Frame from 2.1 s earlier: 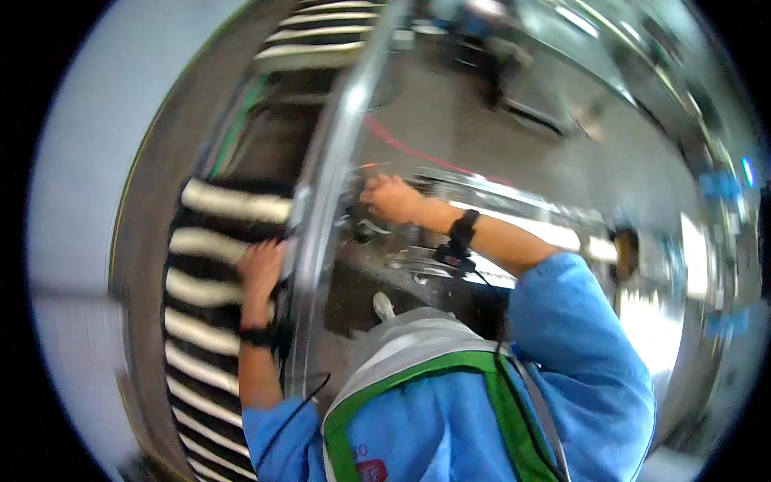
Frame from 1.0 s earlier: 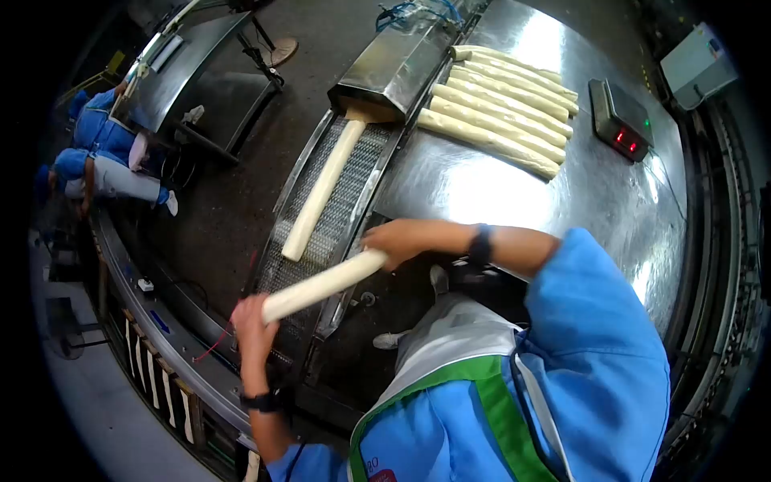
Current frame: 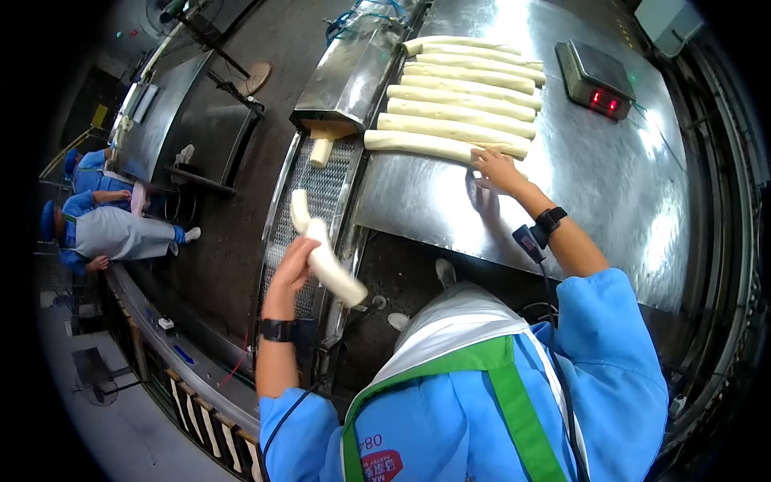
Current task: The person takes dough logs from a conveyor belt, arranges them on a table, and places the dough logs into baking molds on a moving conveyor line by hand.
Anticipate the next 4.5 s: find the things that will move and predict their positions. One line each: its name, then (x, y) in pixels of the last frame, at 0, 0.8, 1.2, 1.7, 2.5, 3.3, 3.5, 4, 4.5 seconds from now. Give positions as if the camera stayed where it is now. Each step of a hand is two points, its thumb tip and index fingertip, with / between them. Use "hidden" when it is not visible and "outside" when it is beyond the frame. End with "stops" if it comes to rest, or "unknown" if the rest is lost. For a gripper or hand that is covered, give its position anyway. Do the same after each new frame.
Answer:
long pale dough log: (431, 145) (447, 145) stops
long pale dough log: (318, 245) (439, 175) (429, 170) (435, 161) (444, 164) stops
long pale dough log: (322, 151) (322, 151) (297, 186) (285, 215) (437, 179) (449, 181) stops
long pale dough log: hidden hidden hidden hidden (331, 138) (331, 138) (331, 138) (311, 171) (328, 185)
left hand: (316, 241)/(320, 237) (404, 189)/(394, 167) (307, 223)/(292, 208) (310, 242)/(307, 240) (405, 184)/(394, 183) (408, 167)/(404, 165) (360, 184)/(356, 171) (307, 232)/(288, 211) (322, 209)/(323, 206)
right hand: (479, 181)/(473, 165) (494, 187)/(486, 164) (467, 189)/(455, 180) (484, 184)/(467, 166) (493, 206)/(484, 179) (502, 101)/(501, 90) (486, 46)/(492, 37) (500, 53)/(506, 48) (482, 51)/(486, 58)

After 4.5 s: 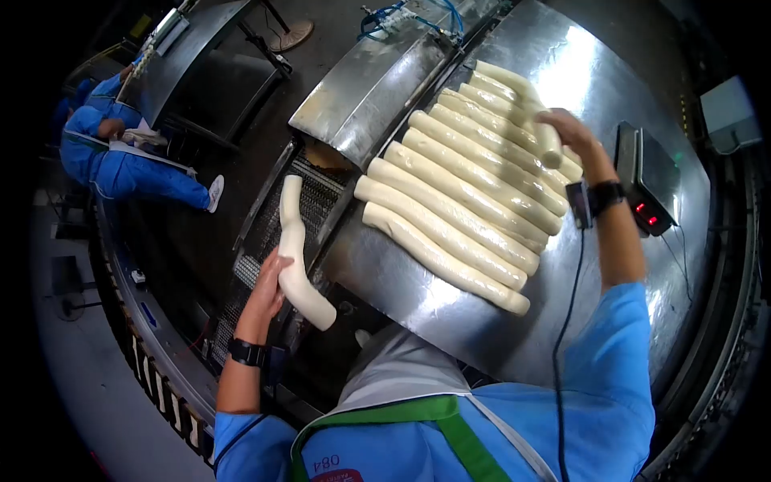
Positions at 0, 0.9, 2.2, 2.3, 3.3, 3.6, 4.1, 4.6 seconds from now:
long pale dough log: (532, 104) (435, 176) (435, 176) (435, 176) (435, 176) (435, 176) (249, 210) (130, 249)
long pale dough log: (292, 253) (473, 250) (411, 219) (411, 219) (411, 219) (411, 219) (218, 250) (124, 270)
long pale dough log: hidden (294, 207) (256, 240) (253, 246) (221, 305) (178, 331) (117, 375) (157, 379)
left hand: (288, 261)/(293, 249) (444, 290)/(444, 250) (263, 266)/(251, 254) (261, 270)/(249, 258) (231, 328)/(223, 318) (181, 332)/(193, 319) (112, 380)/(113, 376) (156, 367)/(154, 363)
right hand: (536, 116)/(538, 123) (504, 196)/(510, 185) (424, 187)/(432, 173) (406, 197)/(418, 192) (445, 217)/(453, 212) (442, 260)/(452, 253) (335, 255)/(353, 241) (109, 251)/(121, 229)

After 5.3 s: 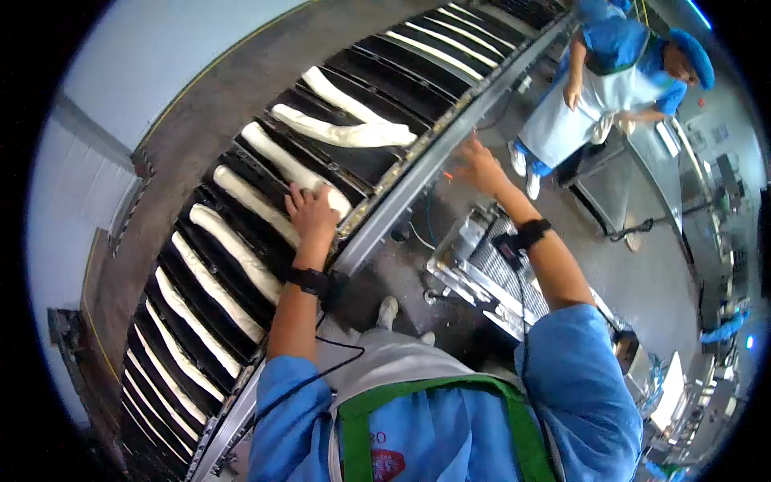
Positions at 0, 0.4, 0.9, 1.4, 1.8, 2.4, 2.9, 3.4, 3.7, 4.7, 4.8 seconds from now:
long pale dough log: (351, 105) (351, 105) (351, 105) (351, 105) (351, 105) (351, 105) (351, 105) (363, 101) (422, 52) hidden hidden
long pale dough log: (337, 134) (344, 136) (326, 133) (316, 149) (308, 148) (294, 169) (294, 169) (294, 169) (294, 169) hidden hidden
long pale dough log: (564, 303) (554, 265) (544, 137) (398, 85) (398, 85) (364, 94) (351, 116) (351, 116) (351, 116) hidden hidden
long pale dough log: hidden hidden hidden hidden hidden (627, 105) (454, 32) (334, 129) (334, 129) hidden hidden
long pale dough log: hidden hidden hidden hidden hidden hidden hidden hidden (622, 123) (631, 158) (628, 155)
left hand: (333, 212)/(323, 187) (358, 150)/(357, 135) (396, 130)/(392, 126) (381, 159)/(370, 137) (377, 168)/(377, 127) (423, 90)/(415, 88) (386, 90)/(376, 74) (374, 119)/(353, 110) (453, 62)/(443, 59) (610, 157)/(614, 152) (611, 157)/(615, 151)
right hand: (459, 172)/(457, 152) (578, 295)/(584, 275) (581, 127)/(570, 122) (507, 48)/(493, 50) (601, 212)/(597, 196) (641, 92)/(643, 81) (488, 59)/(486, 40) (481, 92)/(473, 87) (528, 99)/(522, 92) (636, 249)/(643, 244) (636, 258)/(643, 252)

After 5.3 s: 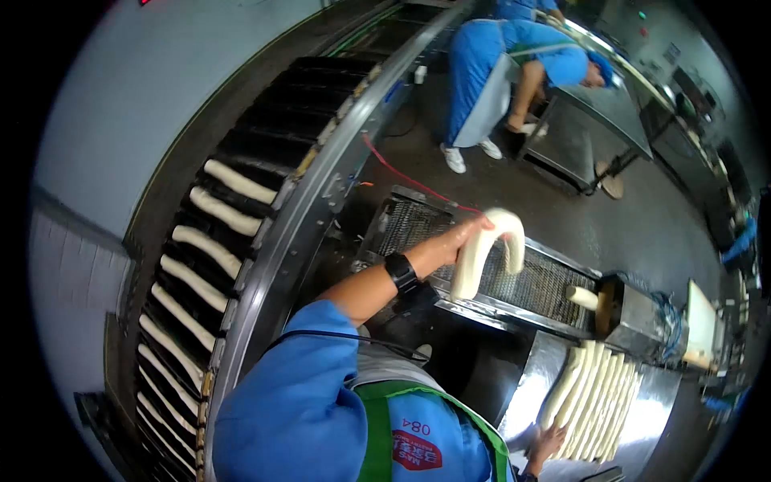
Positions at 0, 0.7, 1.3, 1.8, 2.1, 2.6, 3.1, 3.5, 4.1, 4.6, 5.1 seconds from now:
long pale dough log: (577, 395) (576, 378) (397, 43) (296, 97) stops
long pale dough log: (563, 392) (564, 379) (400, 52) (286, 125) stops
long pale dough log: (492, 227) (254, 147) (262, 151) (262, 151) (268, 158) stops
long pale dough log: (583, 298) (583, 298) (583, 298) (583, 298) (583, 298) (508, 261) (370, 26) (320, 82) stops
long pale dough log: hidden hidden hidden hidden hidden hidden hidden hidden (539, 264) (445, 32) (336, 66)
left hand: (491, 224)/(495, 232) (275, 143)/(270, 144) (256, 159)/(255, 155) (256, 153)/(255, 147) (263, 152)/(260, 147) (260, 141)/(259, 139) (268, 127)/(268, 125) (285, 110)/(286, 103) (294, 103)/(293, 104) (291, 107)/(296, 103) (249, 126)/(254, 119)
right hand: (538, 431)/(558, 422) (551, 405)/(560, 398) (394, 28)/(402, 35) (367, 94)/(372, 90) (491, 254)/(490, 231) (450, 205)/(456, 186) outside (415, 110)/(421, 106) (502, 276)/(506, 258) outside (379, 68)/(382, 65)

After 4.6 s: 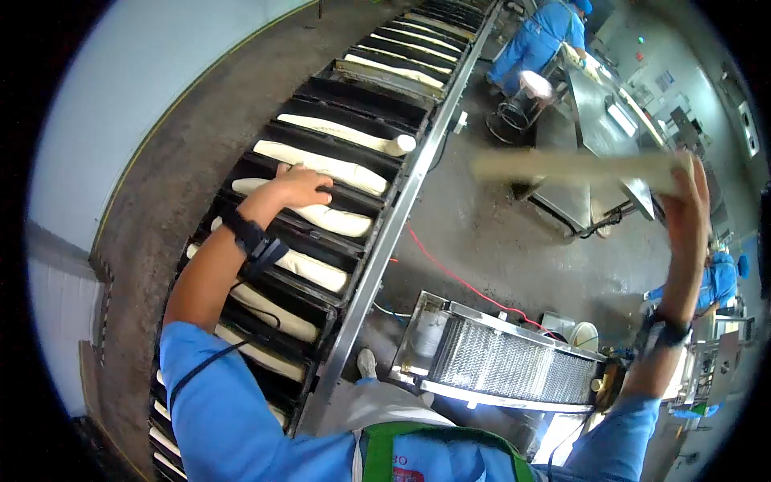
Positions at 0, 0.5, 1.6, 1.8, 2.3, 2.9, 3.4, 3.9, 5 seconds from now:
long pale dough log: (584, 167) (362, 105) (362, 105) (362, 105) hidden hidden hidden hidden hidden
long pale dough log: hidden hidden (582, 371) (573, 374) (570, 377) (610, 432) (567, 465) (570, 453) (572, 448)
long pale dough log: hidden hidden hidden hidden hidden (610, 414) (610, 414) (610, 414) (566, 458)
left hand: (326, 200)/(328, 185) (261, 229)/(263, 208) (381, 145)/(385, 135) (396, 153)/(390, 143) (393, 147)/(395, 148) (548, 364)/(556, 357) (552, 452)/(564, 448) (571, 440)/(583, 433) (564, 461)/(569, 449)
right hand: (682, 167)/(675, 152) (448, 146)/(445, 134) (546, 373)/(559, 350) (526, 381)/(532, 359) (520, 373)/(523, 360) (619, 459)/(623, 451) outside outside outside/(556, 481)

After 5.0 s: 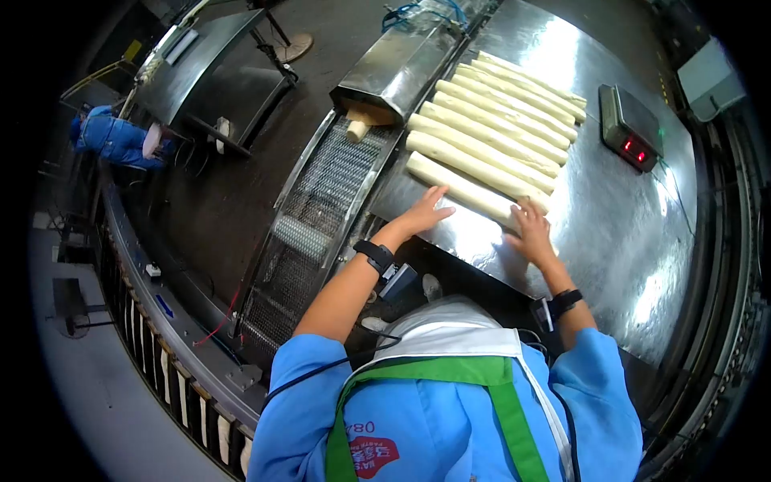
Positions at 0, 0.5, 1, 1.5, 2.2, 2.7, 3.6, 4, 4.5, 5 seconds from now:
long pale dough log: (484, 148) (484, 148) (484, 148) (484, 148) (484, 148) (484, 148) hidden hidden hidden (385, 125)
long pale dough log: (478, 167) (478, 167) (478, 167) (478, 167) (478, 167) (478, 167) (146, 206) (104, 272) (135, 275) (135, 275)
long pale dough log: (466, 192) (461, 183) (472, 167) (472, 167) (472, 167) (462, 161) (145, 214) (112, 276) (141, 292) (141, 292)
long pale dough log: (358, 130) (358, 130) (358, 130) (337, 160) (316, 178) (171, 236) (151, 310) (147, 310) (150, 306) (131, 301)
left hand: (452, 211)/(445, 189) (444, 205)/(434, 182) (385, 204)/(377, 191) (308, 207)/(295, 191) (295, 215)/(286, 204) (146, 251)/(154, 239) (145, 314)/(149, 316) (156, 319)/(156, 316) (160, 305)/(159, 305) (171, 236)/(170, 232)
right hand: (507, 235)/(513, 207) (498, 210)/(492, 182) (514, 231)/(509, 193) (500, 227)/(503, 196) (490, 221)/(494, 194) (482, 219)/(496, 189) (115, 210)/(129, 203) (105, 278)/(106, 269) (213, 186)/(209, 184) (364, 149)/(371, 121)

